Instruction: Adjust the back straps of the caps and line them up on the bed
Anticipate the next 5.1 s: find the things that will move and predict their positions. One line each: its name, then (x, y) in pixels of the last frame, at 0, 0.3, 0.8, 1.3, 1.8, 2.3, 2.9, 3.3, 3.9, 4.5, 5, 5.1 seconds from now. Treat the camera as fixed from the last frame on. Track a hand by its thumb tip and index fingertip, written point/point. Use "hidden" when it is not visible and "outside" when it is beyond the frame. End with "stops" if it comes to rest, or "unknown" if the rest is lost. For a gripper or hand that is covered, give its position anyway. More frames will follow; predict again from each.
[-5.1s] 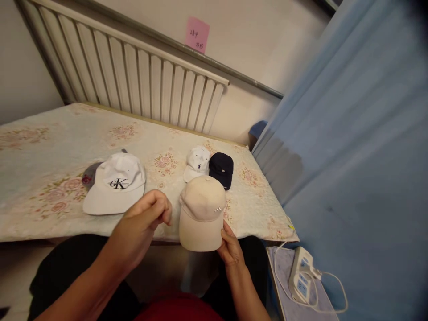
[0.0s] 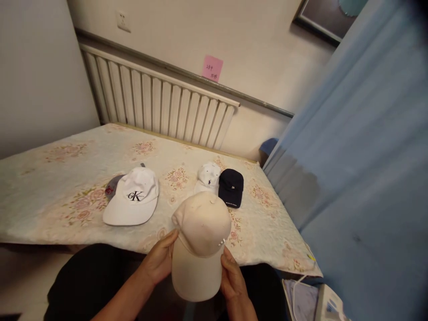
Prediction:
beige cap with metal rings: (201, 243) (196, 243) (193, 245) (196, 259) (193, 243) (199, 242) (198, 237) (187, 191) (180, 163) (179, 173) (179, 176) (180, 176)
left hand: (182, 231)/(190, 225) (179, 229)/(188, 222) (174, 224)/(188, 223) (175, 227)/(190, 227) (175, 217)/(189, 217) (174, 213)/(183, 210) (174, 209)/(185, 207) (168, 200)/(177, 201) (172, 203)/(176, 206) stops
right hand: (223, 257)/(216, 240) (217, 258)/(210, 243) (216, 258)/(210, 243) (228, 239)/(221, 233) (218, 256)/(210, 245) (225, 262)/(214, 246) (224, 252)/(215, 236) (200, 202)/(200, 195) (186, 172)/(189, 169) (185, 180)/(188, 178) (186, 186)/(188, 183) (185, 187)/(189, 185)

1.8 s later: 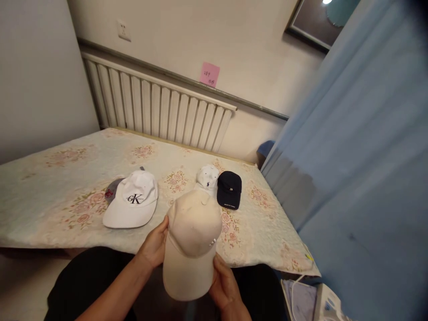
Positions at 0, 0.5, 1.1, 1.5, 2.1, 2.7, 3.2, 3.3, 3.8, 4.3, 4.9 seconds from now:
beige cap with metal rings: (192, 243) (198, 243) (197, 238) (186, 193) (179, 165) (178, 176) (178, 179) stops
left hand: (174, 218)/(188, 218) (173, 214)/(182, 211) (173, 211)/(184, 209) (167, 202)/(176, 203) (171, 205)/(175, 208) (171, 204)/(175, 208) (172, 205)/(175, 208) (173, 205)/(175, 208) (173, 205)/(176, 208) (173, 206)/(176, 208) (169, 208)/(173, 209)
right hand: (216, 255)/(209, 245) (223, 261)/(212, 246) (222, 251)/(214, 236) (199, 203)/(199, 196) (185, 174)/(188, 171) (184, 183)/(187, 180) (185, 188)/(187, 186) (184, 190)/(187, 187) (183, 193)/(186, 189) (183, 192)/(187, 192) (191, 216)/(190, 213)

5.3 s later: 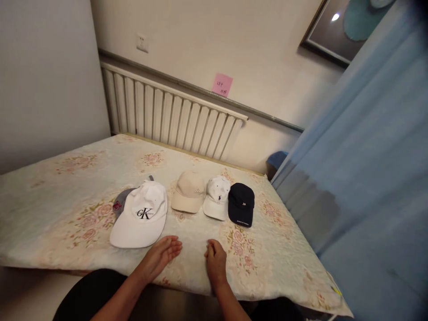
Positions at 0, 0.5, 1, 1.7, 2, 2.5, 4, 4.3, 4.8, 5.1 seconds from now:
white cap with CK logo: (142, 214) (142, 214) (142, 214) (143, 216) (143, 214) (145, 207) (213, 246) (211, 248) (207, 255) (206, 257)
left hand: (173, 240)/(176, 239) (148, 251)/(148, 250) (136, 249)/(135, 245) (134, 246)/(135, 243) (133, 244)/(133, 243) (136, 231)/(135, 229) (205, 278)/(206, 271) (198, 268)/(199, 255) (194, 247)/(204, 248) (192, 249)/(200, 248)
right hand: (210, 246)/(207, 242) (216, 258)/(210, 254) (214, 260)/(208, 255) (214, 260)/(209, 257) (214, 260)/(209, 257) (215, 260)/(208, 257) (228, 251)/(225, 246) (227, 252)/(226, 245) (227, 253)/(223, 247) (226, 253)/(223, 247)

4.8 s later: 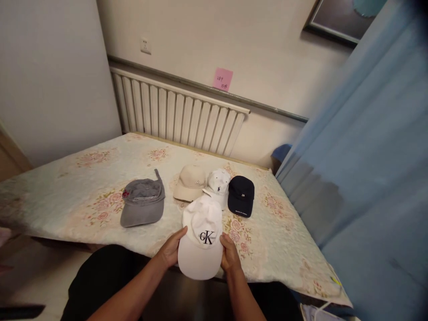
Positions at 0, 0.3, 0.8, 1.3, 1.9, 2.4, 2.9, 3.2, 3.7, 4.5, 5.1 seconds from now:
left hand: (190, 229)/(199, 231) (188, 231)/(197, 231) (186, 230)/(198, 233) (185, 231)/(195, 231) (185, 232)/(190, 230) stops

